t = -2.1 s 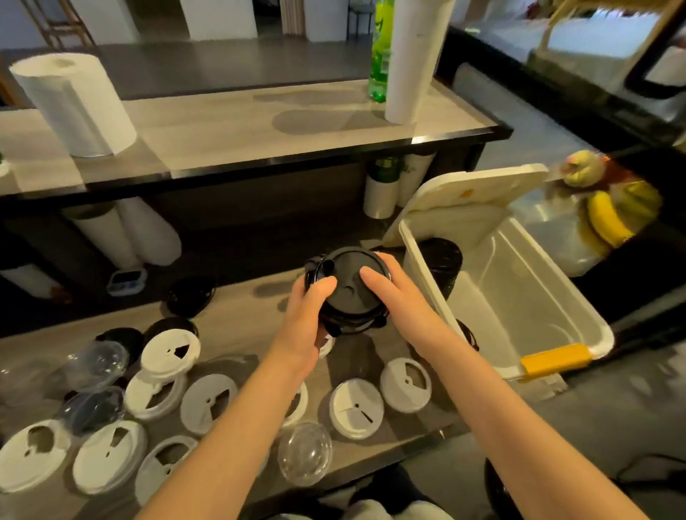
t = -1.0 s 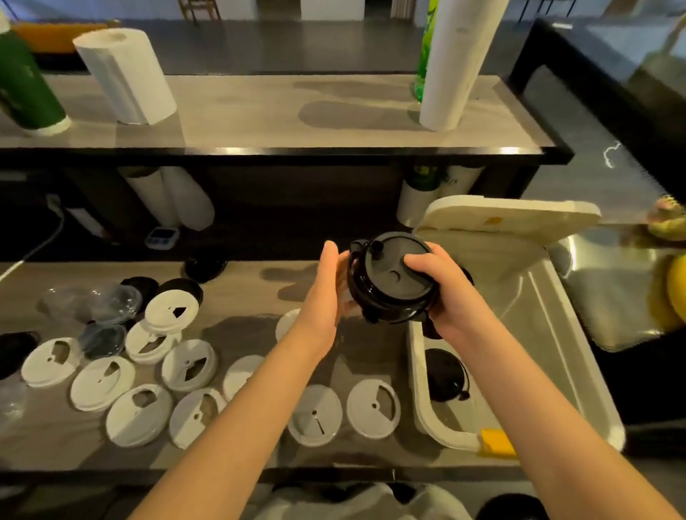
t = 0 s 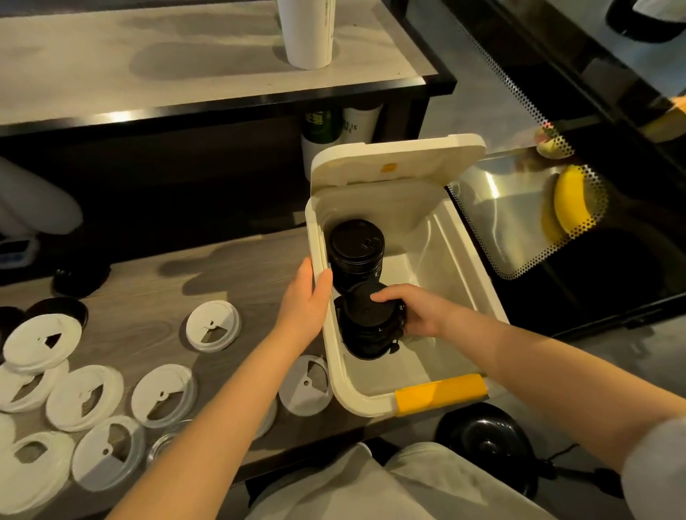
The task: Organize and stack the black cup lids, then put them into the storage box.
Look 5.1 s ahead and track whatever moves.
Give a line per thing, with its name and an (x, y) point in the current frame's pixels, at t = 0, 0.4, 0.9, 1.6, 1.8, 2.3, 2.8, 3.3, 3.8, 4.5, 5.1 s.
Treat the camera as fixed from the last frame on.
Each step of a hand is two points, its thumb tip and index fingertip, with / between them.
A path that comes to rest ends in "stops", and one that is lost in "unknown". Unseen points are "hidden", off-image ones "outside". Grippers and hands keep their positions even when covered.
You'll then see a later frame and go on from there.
stack of black cup lids: (371, 315) (372, 318) (369, 316) (381, 311) (385, 315) (374, 315) (373, 312) (368, 316) (366, 318) (366, 318) (373, 306)
left hand: (328, 266)/(330, 254) (327, 266)/(326, 255) (327, 267)/(328, 268) (327, 267)/(331, 269) (328, 268)/(331, 269) (327, 268)/(331, 269) (327, 267)/(332, 267) (328, 266)/(332, 266) (328, 267)/(330, 270) (331, 268)/(329, 280) (180, 287)/(170, 263)
right hand: (370, 301)/(361, 303) (370, 301)/(369, 301) (362, 296)/(373, 292) (379, 293)/(388, 277) (385, 295)/(392, 283) (379, 296)/(377, 294) (375, 289)/(374, 296) (366, 294)/(373, 296) (362, 318)/(371, 302) (365, 291)/(388, 283) (223, 282)/(242, 261)

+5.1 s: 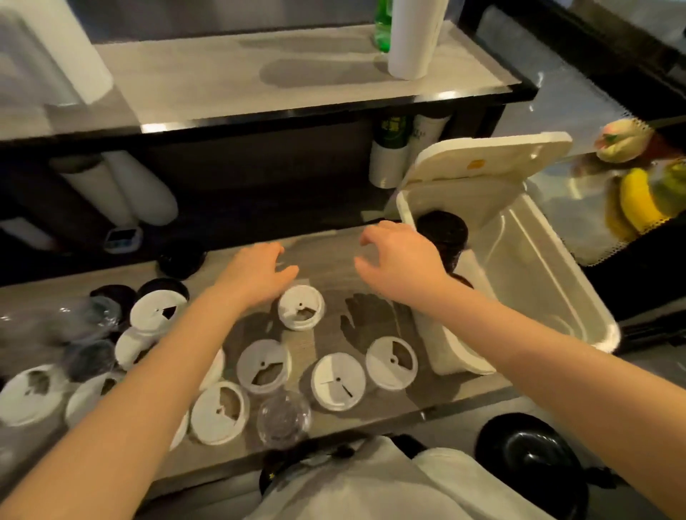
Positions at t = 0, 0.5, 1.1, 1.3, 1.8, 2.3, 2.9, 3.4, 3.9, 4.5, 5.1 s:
black cup lid: hidden hidden outside outside outside (28, 365) outside outside outside outside (2, 337)
black cup lid: (164, 288) (164, 288) (164, 288) (164, 288) (164, 288) (164, 288) (164, 288) (164, 288) (157, 301) (150, 296) (109, 295)
clear plastic dome lid: (88, 359) (48, 366) (4, 373) (15, 376) (56, 358) (90, 342) stops
left hand: (298, 262)/(282, 243) (107, 335)/(91, 324) outside outside outside outside outside (11, 349)/(5, 328) (16, 330)/(13, 316) (13, 319)/(12, 308) (39, 326)/(42, 316)
right hand: (351, 252)/(360, 237) (179, 313)/(190, 290) (28, 378)/(37, 339) (43, 384)/(41, 349) (59, 364)/(62, 339) (76, 370)/(61, 344) outside (18, 371)/(5, 316) (159, 311)/(130, 280) (135, 321)/(126, 278) (75, 322)/(91, 270)

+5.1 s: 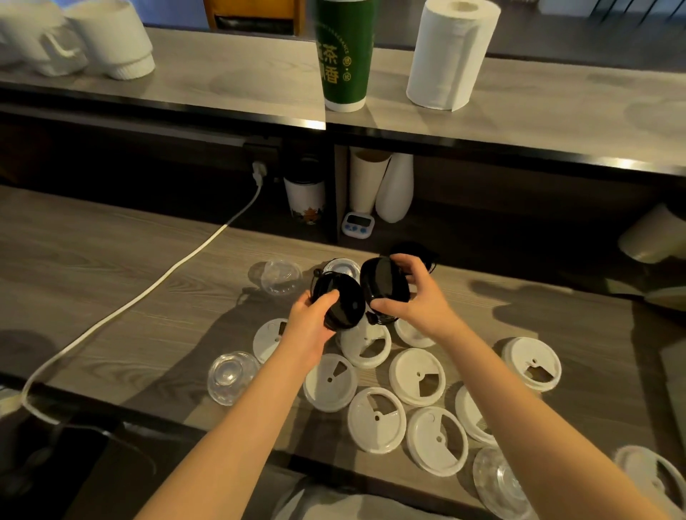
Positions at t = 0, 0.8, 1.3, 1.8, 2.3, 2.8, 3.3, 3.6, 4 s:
black cup lid: (384, 284) (351, 293) (340, 267) (342, 267) hidden hidden hidden hidden hidden
black cup lid: (416, 255) (416, 255) (407, 257) (406, 257) (397, 286) (481, 320) outside outside outside
left hand: (337, 294)/(335, 284) (342, 288)/(334, 280) (336, 262)/(320, 254) (341, 262)/(331, 256) (367, 269)/(370, 262) (468, 307)/(477, 297) outside outside outside
right hand: (372, 304)/(389, 260) (379, 297)/(382, 269) (393, 283)/(403, 250) (410, 260)/(408, 249) (409, 266)/(409, 257) (501, 298)/(502, 290) outside outside outside

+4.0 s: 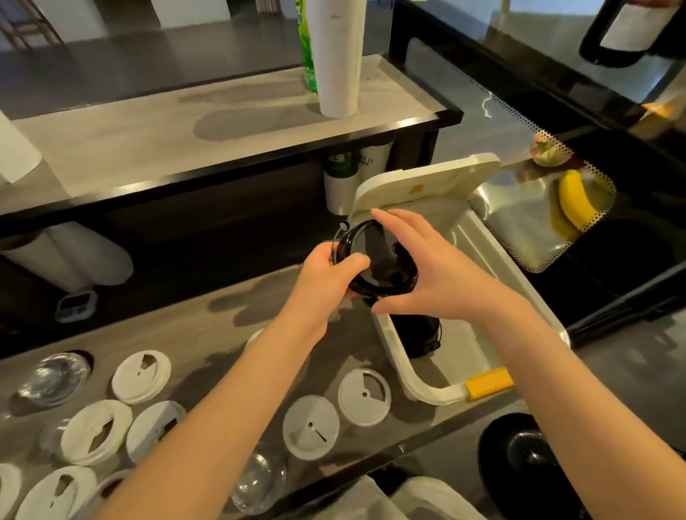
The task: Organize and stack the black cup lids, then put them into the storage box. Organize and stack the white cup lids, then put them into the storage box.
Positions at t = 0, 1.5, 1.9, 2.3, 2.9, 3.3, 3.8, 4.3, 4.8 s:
black cup lid: (377, 257) (407, 314) (416, 313) stops
white cup lid: (141, 502) (141, 502) (141, 502) (141, 502) (141, 502) (141, 502) (141, 502) (141, 502) (122, 505)
white cup lid: (195, 482) (195, 482) (195, 482) (195, 482) (195, 482) (195, 482) (195, 482) (195, 482) (131, 499)
left hand: (365, 256)/(364, 252) (376, 285)/(370, 273) (375, 285)/(372, 283) (376, 285)/(373, 283) (353, 291)/(335, 272) (227, 353)/(210, 329) (145, 477)/(135, 443) outside/(102, 476) outside/(82, 494)
right hand: (369, 304)/(371, 207) (413, 348)/(399, 288) (413, 320)/(403, 278) (421, 326)/(406, 282) (396, 296)/(388, 257) (283, 340)/(276, 299) (213, 472)/(212, 419) (173, 516)/(175, 440) outside/(108, 462)

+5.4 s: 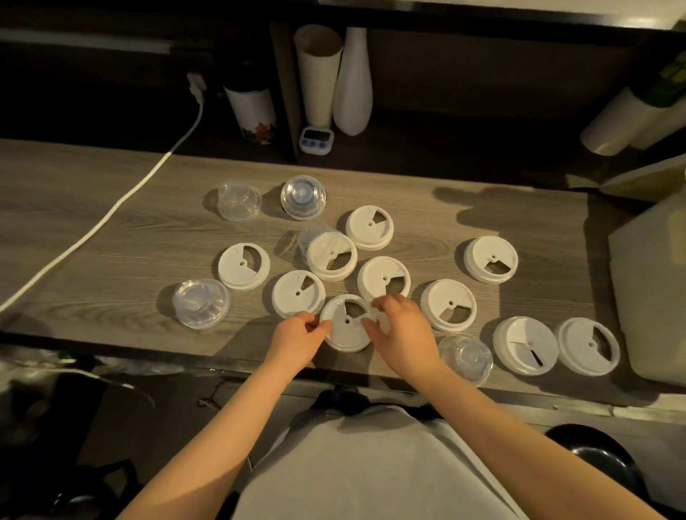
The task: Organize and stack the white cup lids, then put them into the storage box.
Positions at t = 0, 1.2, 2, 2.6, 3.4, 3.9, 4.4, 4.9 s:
white cup lid: (347, 323) (372, 273) hidden hidden hidden hidden hidden hidden
white cup lid: (448, 306) (444, 304) (398, 272) (312, 275) (319, 277) hidden hidden hidden
white cup lid: (384, 280) (384, 280) (384, 280) (384, 281) (368, 263) (350, 269) (353, 276) (293, 301)
left hand: (327, 319)/(317, 321) (371, 272)/(364, 261) (368, 254)/(392, 257) (299, 277)/(295, 266) (313, 273)/(309, 264) (326, 261)/(330, 261) (345, 289)/(327, 248) (279, 299)/(272, 282)
right hand: (362, 320)/(372, 303) (432, 325)/(453, 270) (390, 295)/(401, 229) (388, 280)/(393, 246) (353, 291)/(368, 235) (334, 299)/(346, 239) (371, 246)/(359, 230) (293, 268)/(290, 282)

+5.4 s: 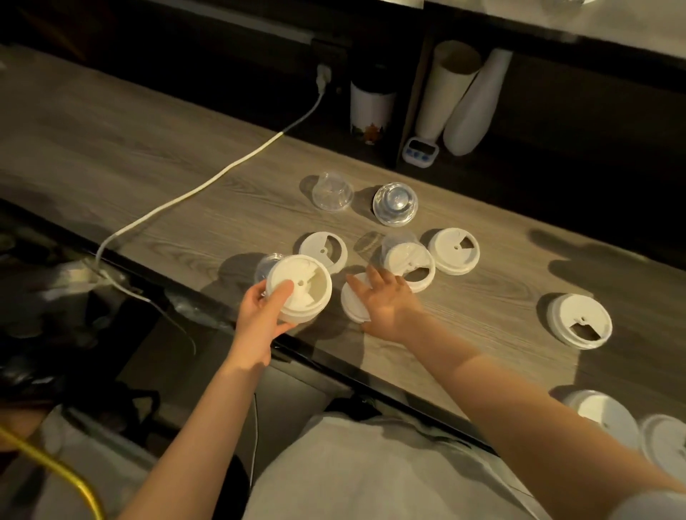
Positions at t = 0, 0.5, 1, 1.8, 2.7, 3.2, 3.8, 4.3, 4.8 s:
white cup lid: (298, 285) (331, 286) hidden hidden hidden hidden hidden hidden hidden
white cup lid: (360, 297) (391, 277) (410, 280) (531, 298) outside outside outside outside outside
white cup lid: (665, 445) (665, 445) (665, 445) (665, 445) (665, 445) (665, 445) (665, 445) (665, 445) outside
left hand: (288, 283)/(277, 277) (321, 278)/(312, 271) (366, 265)/(386, 268) (473, 286)/(461, 276) outside outside outside outside/(665, 308) (661, 338)/(623, 320)
right hand: (358, 323)/(348, 271) (374, 307)/(388, 254) (384, 310)/(394, 254) (509, 287)/(489, 270) outside outside outside outside (681, 439)/outside

